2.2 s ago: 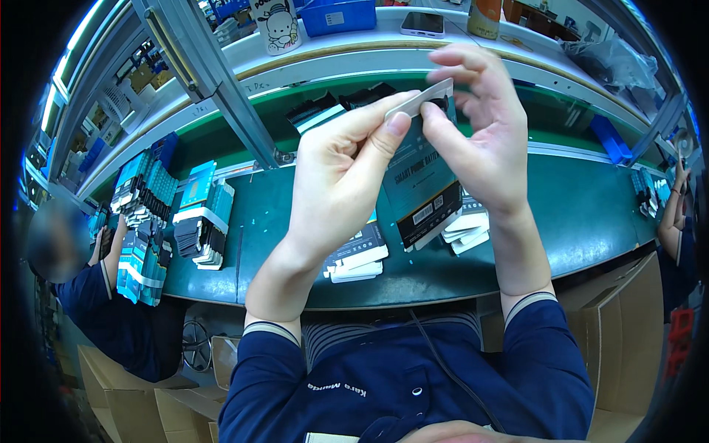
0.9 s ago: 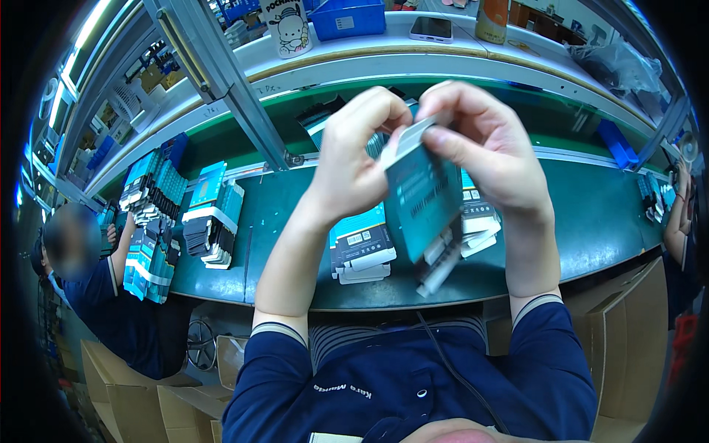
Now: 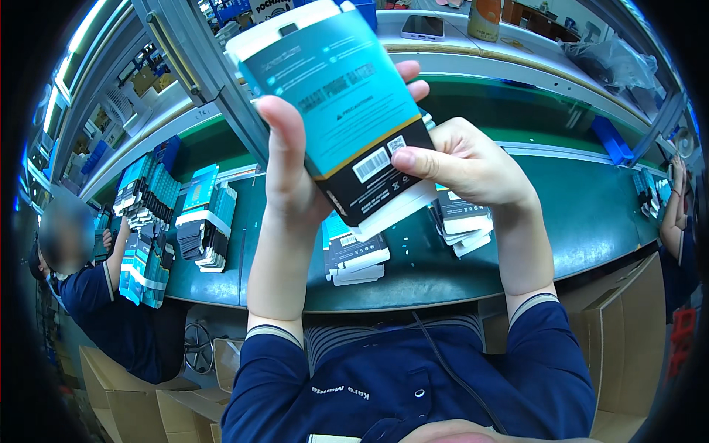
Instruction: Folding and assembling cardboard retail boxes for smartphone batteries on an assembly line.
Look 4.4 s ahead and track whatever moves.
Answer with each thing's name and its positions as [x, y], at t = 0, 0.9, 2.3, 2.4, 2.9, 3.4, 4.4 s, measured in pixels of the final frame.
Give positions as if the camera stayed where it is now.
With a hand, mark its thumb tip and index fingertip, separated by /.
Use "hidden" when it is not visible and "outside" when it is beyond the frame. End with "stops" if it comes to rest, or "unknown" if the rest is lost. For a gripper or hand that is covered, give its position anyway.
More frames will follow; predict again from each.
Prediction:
teal battery box: [338, 116] [410, 167] [434, 183] [437, 181] [442, 177] [464, 192] [464, 192]
teal battery box: [352, 240] [352, 240] [352, 240] [352, 240] [352, 240] [352, 240] [393, 185]
small black hanging hook: hidden [413, 101] [397, 118] [398, 114] hidden hidden hidden
left hand: [246, 97]/[365, 52] [362, 121]/[369, 111] [366, 121]/[352, 132] [370, 120]/[353, 129] [427, 144]/[415, 126] [432, 149]/[413, 140] [363, 175]/[370, 133]
right hand: [396, 157]/[421, 194] [452, 105]/[456, 98] [415, 121]/[444, 126] [410, 113]/[441, 122] [500, 112]/[502, 115] [497, 151]/[506, 150] [461, 99]/[461, 89]

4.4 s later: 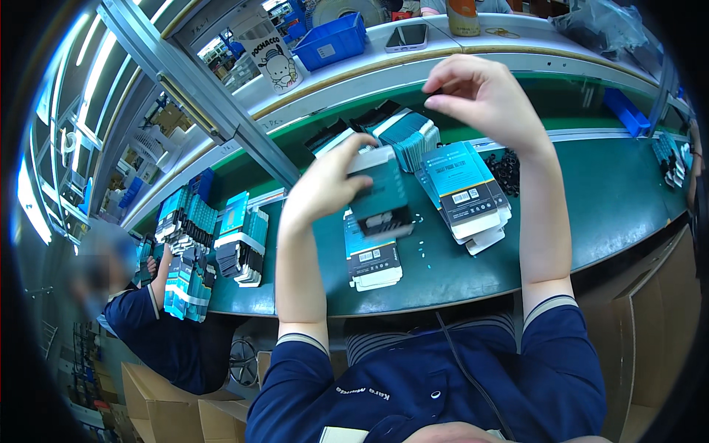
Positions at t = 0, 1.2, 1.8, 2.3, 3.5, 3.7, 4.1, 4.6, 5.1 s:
teal battery box: [377, 194] [351, 205] [329, 207] [337, 223] [366, 203] [239, 186] [290, 152] [325, 169] [368, 172]
small black hanging hook: [430, 93] [371, 128] hidden hidden hidden hidden [295, 62] [369, 70] [356, 120]
left hand: [368, 187]/[368, 148] [349, 138]/[369, 119] [375, 178]/[390, 120] [386, 159]/[384, 141] [421, 228]/[438, 129] [325, 173]/[357, 87] [277, 117]/[357, 98] [351, 127]/[330, 88] [307, 140]/[312, 127]
right hand: [435, 101]/[433, 92] [384, 134]/[388, 124] [404, 130]/[389, 96] [397, 165]/[397, 138] [448, 86]/[437, 49] [422, 95]/[413, 112] [404, 120]/[402, 148] [419, 102]/[425, 49] [388, 106]/[380, 103]

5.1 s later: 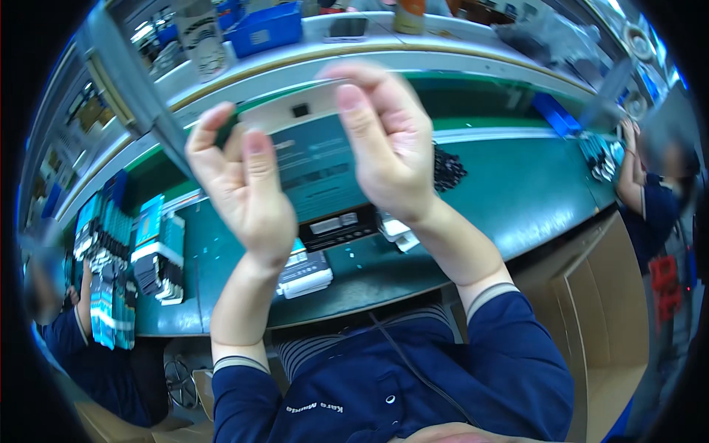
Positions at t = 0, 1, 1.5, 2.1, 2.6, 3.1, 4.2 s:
teal battery box: [318, 172] [368, 177] [362, 218] stops
teal battery box: [301, 264] [301, 264] [301, 264] [297, 249] [298, 186] [281, 195] [283, 165]
small black hanging hook: [300, 110] [334, 99] hidden hidden hidden hidden hidden
small black hanging hook: hidden hidden hidden hidden [339, 108] [313, 109] hidden
left hand: [241, 132]/[247, 116] [343, 127]/[325, 109] [353, 146]/[341, 139] [292, 240]/[281, 199] [294, 163]/[288, 149] [277, 109]/[300, 101] [326, 144]/[307, 106]
right hand: [341, 96]/[331, 93] [359, 88]/[366, 90] [433, 144]/[443, 143] [423, 114]/[434, 113] [349, 117]/[339, 106] [319, 113]/[325, 62] [335, 113]/[339, 92]

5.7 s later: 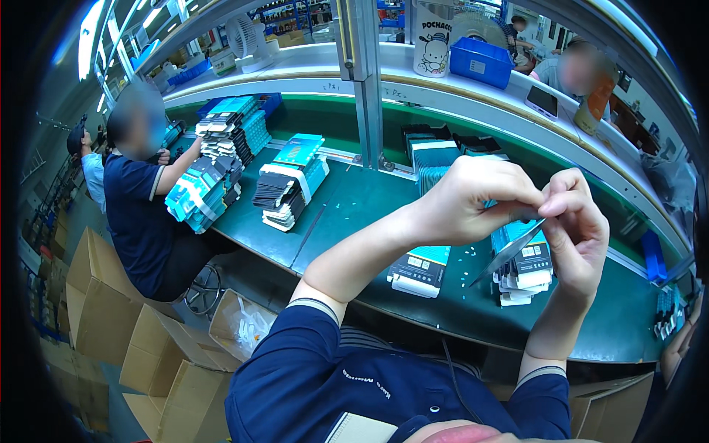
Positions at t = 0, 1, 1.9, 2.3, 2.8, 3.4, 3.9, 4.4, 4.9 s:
teal battery box: [512, 246] [535, 237] [517, 158] [527, 189] [520, 210] [517, 235] [533, 226] [534, 233] [519, 234]
small black hanging hook: hidden [570, 207] [553, 150] [545, 128] [544, 166] [541, 185] hidden hidden hidden
left hand: [527, 217]/[539, 206] [516, 277]/[535, 219] [504, 137]/[537, 147] [512, 149]/[509, 114] [521, 168]/[520, 157] [517, 192]/[502, 174] [512, 162]/[499, 172] [420, 247]/[429, 211] [432, 247]/[443, 207]
right hand: [540, 226]/[544, 217] [563, 234]/[577, 221] [539, 197]/[540, 226] [562, 173]/[581, 145] [578, 178]/[567, 166] [561, 203]/[576, 204] [549, 168]/[547, 159] [532, 182]/[528, 181] [553, 236]/[559, 235]

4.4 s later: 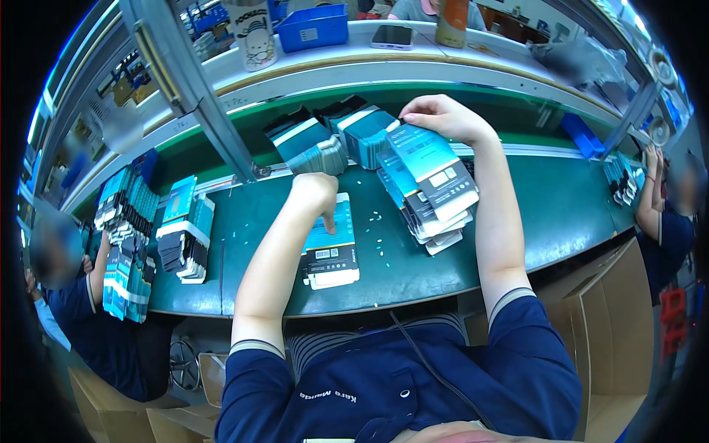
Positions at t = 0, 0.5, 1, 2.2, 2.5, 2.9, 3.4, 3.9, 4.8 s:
teal battery box: [329, 240] [332, 237] [352, 164] [363, 192] [356, 192] [371, 174] [371, 173] [370, 180] [392, 204]
left hand: [325, 235]/[320, 196] [336, 231]/[330, 186] [344, 133]/[337, 125] [367, 127]/[374, 116] [365, 124]/[375, 121] [359, 121]/[368, 102] [357, 125]/[374, 98] [368, 134]/[373, 103] [383, 184]/[403, 145]
right hand: [406, 120]/[404, 120] [460, 159]/[467, 155] [460, 155]/[464, 153] [382, 127]/[375, 117] [388, 126]/[387, 114] [395, 119]/[392, 108] [393, 114]/[389, 106] [387, 119]/[405, 111] [419, 161]/[414, 134]

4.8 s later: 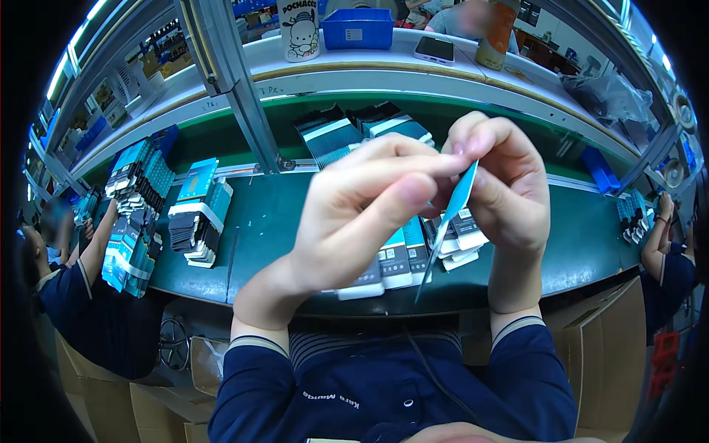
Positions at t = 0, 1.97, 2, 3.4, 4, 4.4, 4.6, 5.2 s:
teal battery box: [445, 221] [422, 149] [422, 155] [430, 221] [427, 205] [323, 242] [332, 251] [356, 247]
small black hanging hook: hidden [429, 73] [430, 76] [443, 150] [451, 132] hidden hidden hidden
left hand: [435, 200]/[458, 165] [379, 110]/[371, 66] [381, 117]/[368, 70] [407, 167]/[382, 152] [437, 180]/[414, 128] [324, 212]/[320, 196] [326, 228]/[316, 218] [355, 224]/[341, 214]
right hand: [470, 182]/[469, 155] [465, 129]/[478, 83] [466, 131]/[473, 84] [472, 162]/[495, 159] [468, 135]/[493, 148] [498, 228]/[506, 212] [426, 329]/[436, 305] [402, 302]/[423, 288]

